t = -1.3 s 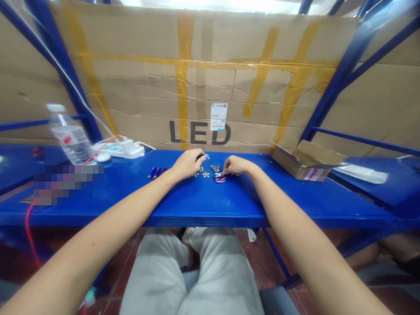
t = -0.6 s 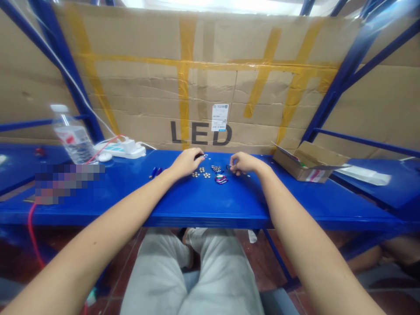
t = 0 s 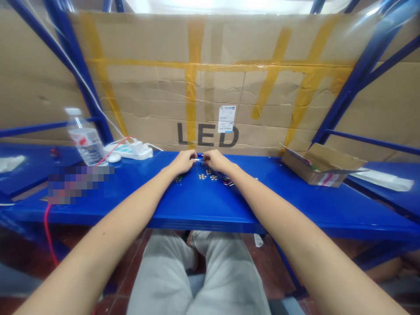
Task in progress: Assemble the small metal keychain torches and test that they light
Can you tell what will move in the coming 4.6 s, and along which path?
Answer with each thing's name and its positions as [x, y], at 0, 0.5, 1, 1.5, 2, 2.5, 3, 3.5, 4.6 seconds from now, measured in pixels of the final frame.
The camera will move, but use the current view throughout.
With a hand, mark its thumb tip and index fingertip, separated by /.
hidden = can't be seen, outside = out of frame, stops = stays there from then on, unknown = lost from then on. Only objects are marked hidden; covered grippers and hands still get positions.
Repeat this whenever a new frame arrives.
blue carabiner clip: [205, 161] [205, 164] [205, 163] [206, 163] [206, 164] [212, 155] hidden hidden hidden
left hand: [195, 160]/[197, 159] [200, 162]/[203, 163] [196, 159]/[198, 160] [201, 160]/[203, 160] [200, 162]/[202, 164] [204, 155]/[202, 151] [183, 131]/[199, 140] [180, 132]/[200, 138] [182, 133]/[200, 143]
right hand: [207, 162]/[203, 163] [208, 164]/[203, 166] [208, 162]/[204, 164] [210, 163]/[205, 165] [210, 163]/[206, 165] [206, 159]/[206, 156] [205, 156]/[200, 156] [200, 157]/[196, 158] [197, 160]/[192, 161]

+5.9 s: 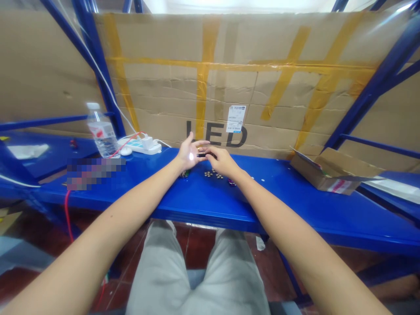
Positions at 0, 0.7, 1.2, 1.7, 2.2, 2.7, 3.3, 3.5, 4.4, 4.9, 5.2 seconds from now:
blue metal keychain torch: [202, 155] [202, 154] [203, 155] [203, 155] [203, 154] [210, 155] stops
left hand: [192, 130]/[210, 140] [192, 130]/[210, 142] [193, 130]/[210, 142] [191, 130]/[210, 142] [194, 129]/[209, 142] [208, 156]/[208, 154] [204, 159]/[206, 157] [205, 160]/[205, 158] [204, 159]/[211, 159] stops
right hand: [208, 155]/[201, 153] [209, 154]/[201, 153] [210, 155]/[201, 154] [210, 155]/[200, 153] [210, 154]/[202, 151] [214, 156]/[213, 154] [216, 161]/[214, 162] [210, 159]/[214, 163] [218, 158]/[217, 156] stops

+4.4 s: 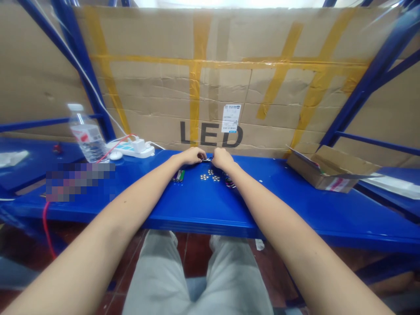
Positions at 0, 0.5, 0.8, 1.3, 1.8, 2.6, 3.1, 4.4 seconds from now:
green metal keychain torch: [182, 176] [182, 176] [182, 176] [182, 176] [195, 161] [223, 149] [222, 150] [211, 157]
left hand: [200, 161]/[207, 161] [198, 161]/[208, 160] [198, 161]/[208, 160] [195, 165]/[198, 161] [196, 168]/[199, 156] [210, 170]/[218, 172] [195, 164]/[199, 167] [201, 158]/[204, 157]
right hand: [214, 160]/[213, 157] [214, 163]/[212, 161] [216, 161]/[213, 161] [223, 156]/[221, 157] [220, 151]/[217, 155] [222, 154]/[222, 156] [222, 157]/[221, 157] [216, 162]/[208, 160]

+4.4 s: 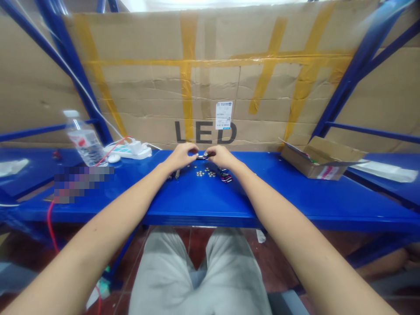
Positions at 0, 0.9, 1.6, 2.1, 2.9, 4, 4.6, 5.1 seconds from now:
left hand: [196, 156]/[199, 155] [206, 154]/[207, 153] [206, 154]/[206, 154] [207, 155]/[207, 154] [193, 167]/[196, 168] [205, 156]/[210, 153] [187, 165]/[190, 165] [186, 166]/[188, 167]

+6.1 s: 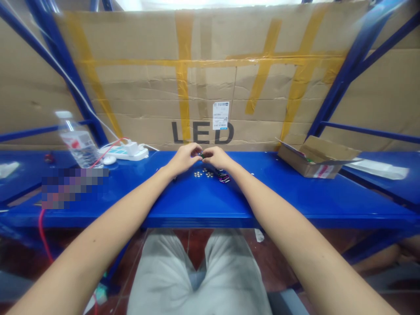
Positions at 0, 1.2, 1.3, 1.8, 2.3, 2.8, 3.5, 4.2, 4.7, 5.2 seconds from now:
green metal keychain torch: [202, 155] [192, 146] [195, 148] [200, 153] [201, 155] [202, 157] [204, 153] [205, 157] [197, 152] [197, 153]
small torch end cap with chain: hidden [225, 154] [219, 150] [206, 153] [207, 155] [207, 158] [208, 154] [209, 157] [201, 152] [202, 154]
left hand: [201, 158]/[202, 153] [196, 146]/[196, 146] [200, 149]/[199, 148] [205, 157]/[205, 156] [202, 152]/[200, 161] [205, 158]/[206, 159] [207, 155]/[207, 157] [206, 160]/[205, 163] [199, 155]/[202, 151] [200, 155]/[203, 154]
right hand: [203, 161]/[200, 160] [225, 155]/[225, 155] [219, 150]/[220, 151] [208, 153]/[207, 154] [210, 154]/[209, 160] [209, 158]/[213, 162] [210, 155]/[213, 159] [211, 160]/[213, 161] [233, 175]/[233, 172] [232, 176]/[230, 175]

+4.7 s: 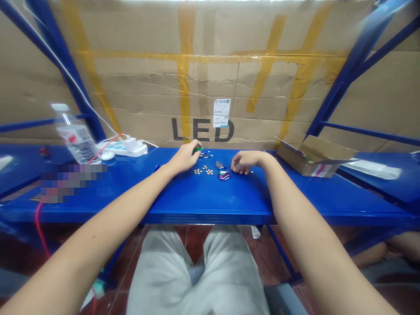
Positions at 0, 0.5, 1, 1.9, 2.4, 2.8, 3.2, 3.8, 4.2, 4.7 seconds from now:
green metal keychain torch: [197, 150] [198, 151] [198, 151] [192, 150] [191, 151] [184, 151] [186, 154] [191, 156] [193, 154] [189, 151]
green carabiner clip: [224, 173] [224, 173] [225, 171] [228, 169] [229, 169] [204, 152] [197, 157] [198, 160] [199, 159] [203, 150]
small torch end cap with chain: [201, 150] [202, 151] [202, 151] [196, 150] [195, 151] [188, 152] [192, 155] [195, 156] [196, 155] [196, 150]
left hand: [199, 152]/[202, 149] [200, 153]/[203, 151] [200, 153]/[203, 151] [195, 149]/[197, 150] [193, 149]/[195, 151] [187, 151]/[189, 152] [188, 156]/[190, 157] [193, 157]/[196, 158] [194, 156]/[197, 159] [189, 153]/[191, 151]
right hand: [233, 173]/[233, 170] [231, 174]/[230, 173] [230, 171]/[232, 172] [233, 173]/[232, 172] [234, 171]/[236, 170] [206, 151]/[203, 153] [202, 158]/[197, 159] [203, 159]/[198, 161] [202, 158]/[199, 160] [207, 149]/[204, 148]

